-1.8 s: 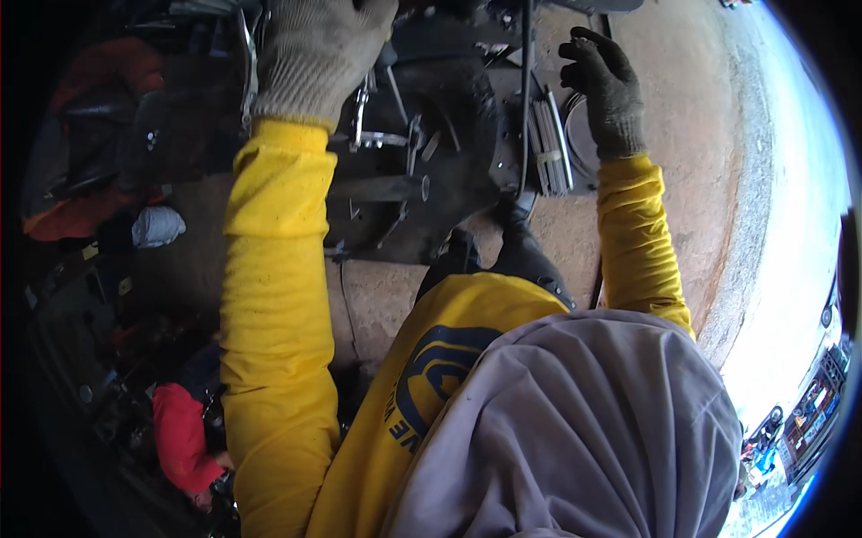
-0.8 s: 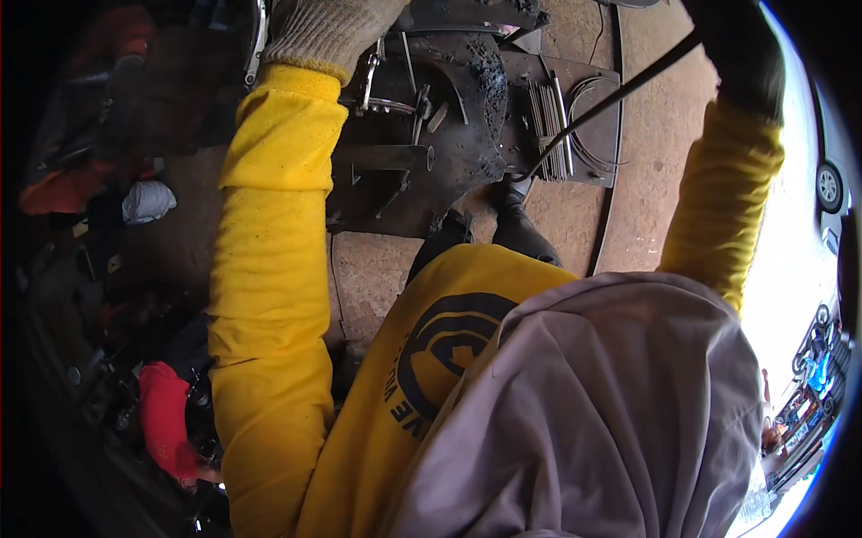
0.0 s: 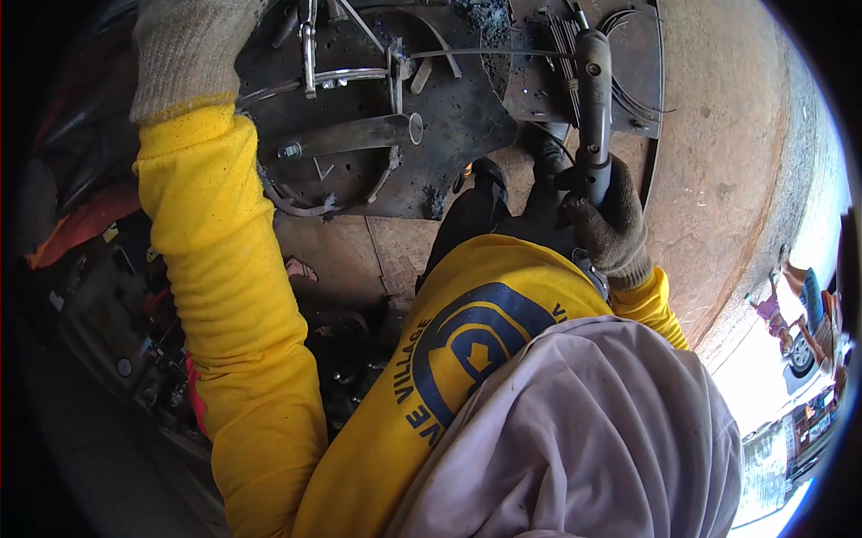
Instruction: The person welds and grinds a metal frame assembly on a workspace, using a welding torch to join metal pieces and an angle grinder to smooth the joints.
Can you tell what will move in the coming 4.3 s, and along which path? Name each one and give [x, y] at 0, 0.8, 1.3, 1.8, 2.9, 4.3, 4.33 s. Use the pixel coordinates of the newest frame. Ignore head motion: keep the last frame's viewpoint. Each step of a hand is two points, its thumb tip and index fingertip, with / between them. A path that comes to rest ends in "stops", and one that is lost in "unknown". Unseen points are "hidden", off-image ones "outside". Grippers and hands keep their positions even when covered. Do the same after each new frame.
welding electrode holder: [593, 114] [571, 84] [568, 76] [562, 59] [600, 53] [583, 52] [582, 52]
flat screwdriver with black and yellow handle: [347, 8] [358, 15] [360, 14] [362, 8] outside outside outside
right hand: [575, 198]/[585, 148] [575, 178]/[592, 110] [583, 173]/[600, 103] [592, 162]/[612, 86] [614, 163]/[626, 94] [600, 168]/[602, 104] [598, 170]/[598, 107]

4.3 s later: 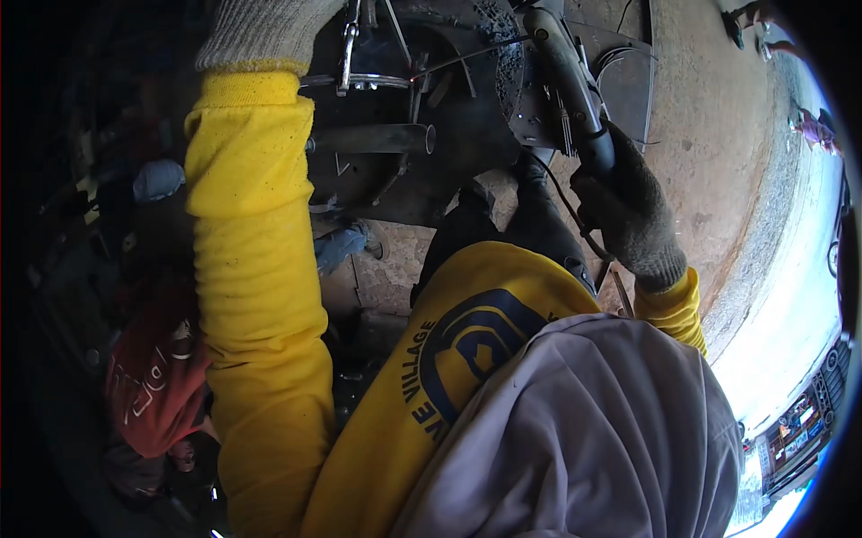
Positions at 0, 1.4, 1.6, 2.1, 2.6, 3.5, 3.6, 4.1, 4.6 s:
welding electrode holder: [571, 87] [556, 96] [554, 99] [556, 97] [549, 94] [573, 107] [572, 105] [545, 105] [553, 108]
right hand: [576, 189]/[581, 135] [566, 187]/[587, 122] [564, 190]/[584, 127] [568, 188]/[586, 127] [566, 177]/[578, 118] [568, 194]/[592, 128] [568, 191]/[591, 127] [551, 195]/[576, 128] [557, 194]/[584, 125]

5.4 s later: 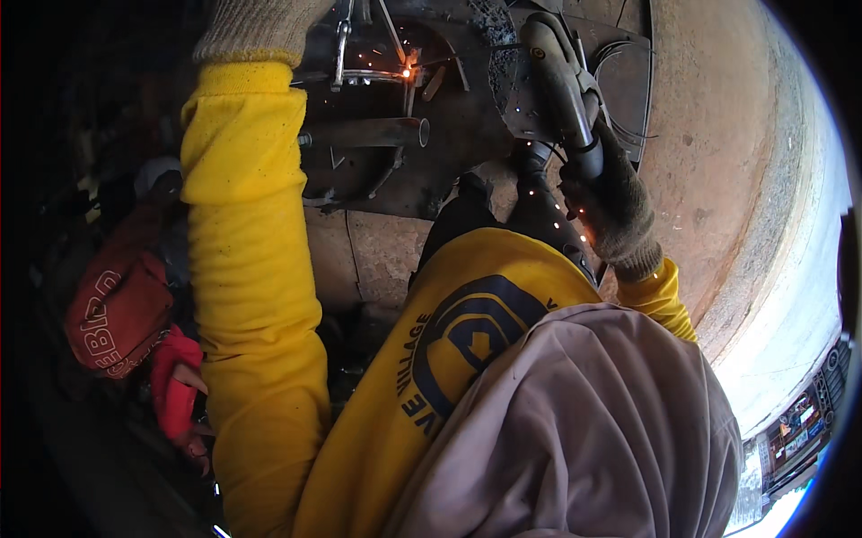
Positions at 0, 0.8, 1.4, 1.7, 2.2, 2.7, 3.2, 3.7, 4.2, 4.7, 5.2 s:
welding electrode holder: [564, 91] [553, 95] [542, 96] [576, 96] [564, 97] [555, 96] [551, 95] [550, 94] [542, 96] [626, 92] [650, 101]
right hand: [570, 184]/[590, 120] [567, 184]/[584, 120] [554, 182]/[574, 114] [572, 184]/[593, 122] [567, 181]/[588, 121] [560, 186]/[579, 125] [562, 183]/[580, 118] [562, 181]/[581, 118] [553, 185]/[571, 120] [590, 175]/[620, 120] [602, 169]/[630, 129]

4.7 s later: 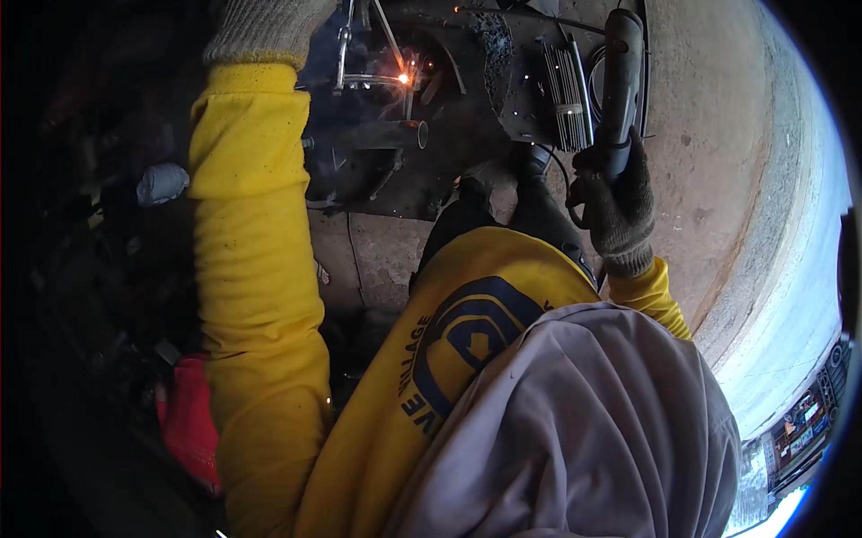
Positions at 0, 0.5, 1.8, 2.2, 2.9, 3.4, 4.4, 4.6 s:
welding electrode holder: [620, 91] [644, 100] hidden hidden hidden hidden hidden hidden

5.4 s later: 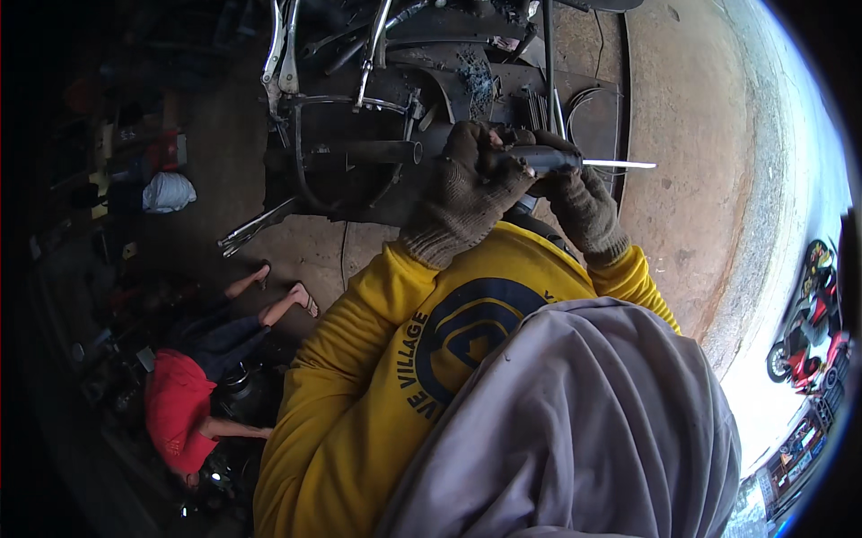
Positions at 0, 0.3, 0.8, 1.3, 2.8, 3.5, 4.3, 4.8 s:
flat screwdriver with black and yellow handle: [583, 161] [601, 146] [604, 162] [607, 137] [504, 117] stops
left hand: [520, 168]/[498, 145] [530, 218]/[521, 200] [474, 230]/[469, 213] [453, 233]/[457, 215] [469, 212]/[460, 207] [443, 224]/[440, 219] [364, 235]/[362, 207] [365, 229]/[364, 215]
right hand: [560, 180]/[534, 145] [570, 184]/[555, 164] [590, 192]/[601, 181] [587, 164]/[600, 153] [526, 135]/[526, 119] [584, 222]/[594, 218] [542, 278]/[554, 271] [536, 268]/[551, 261]

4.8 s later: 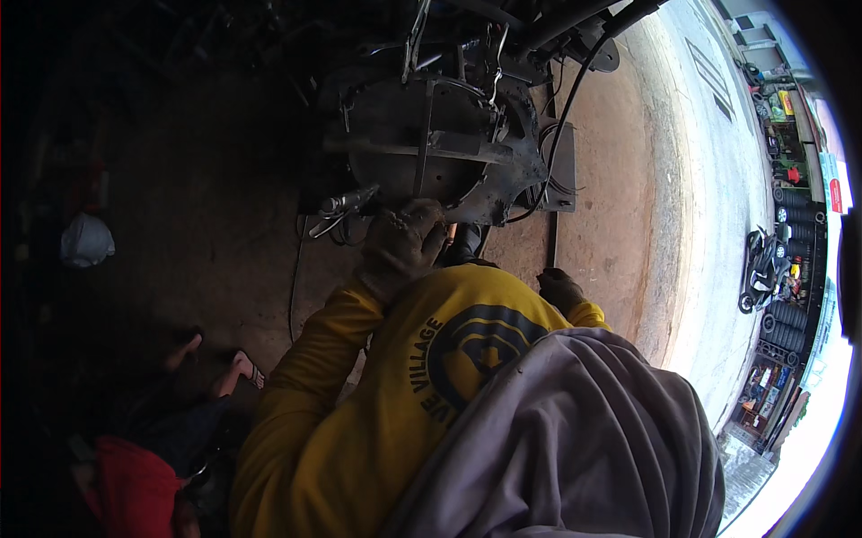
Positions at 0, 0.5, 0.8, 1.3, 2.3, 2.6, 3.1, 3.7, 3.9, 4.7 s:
thin welding rod: hidden hidden hidden hidden hidden hidden hidden [518, 205] [515, 204] [553, 204]
left hand: [442, 228]/[437, 215] [439, 230]/[437, 213] [437, 225]/[435, 214] [428, 219]/[421, 212] [408, 233]/[401, 221] [415, 233]/[401, 221] [404, 233]/[396, 222] [404, 238]/[397, 223] [396, 245]/[390, 229] [427, 222]/[417, 213]
right hand: [534, 274]/[538, 269] [527, 277]/[530, 272] [525, 271]/[525, 267] [528, 211]/[524, 205] [527, 183]/[529, 183] [519, 203]/[522, 209] [524, 205]/[521, 209] [522, 229]/[523, 230] [521, 227]/[522, 231] [560, 240]/[556, 237]

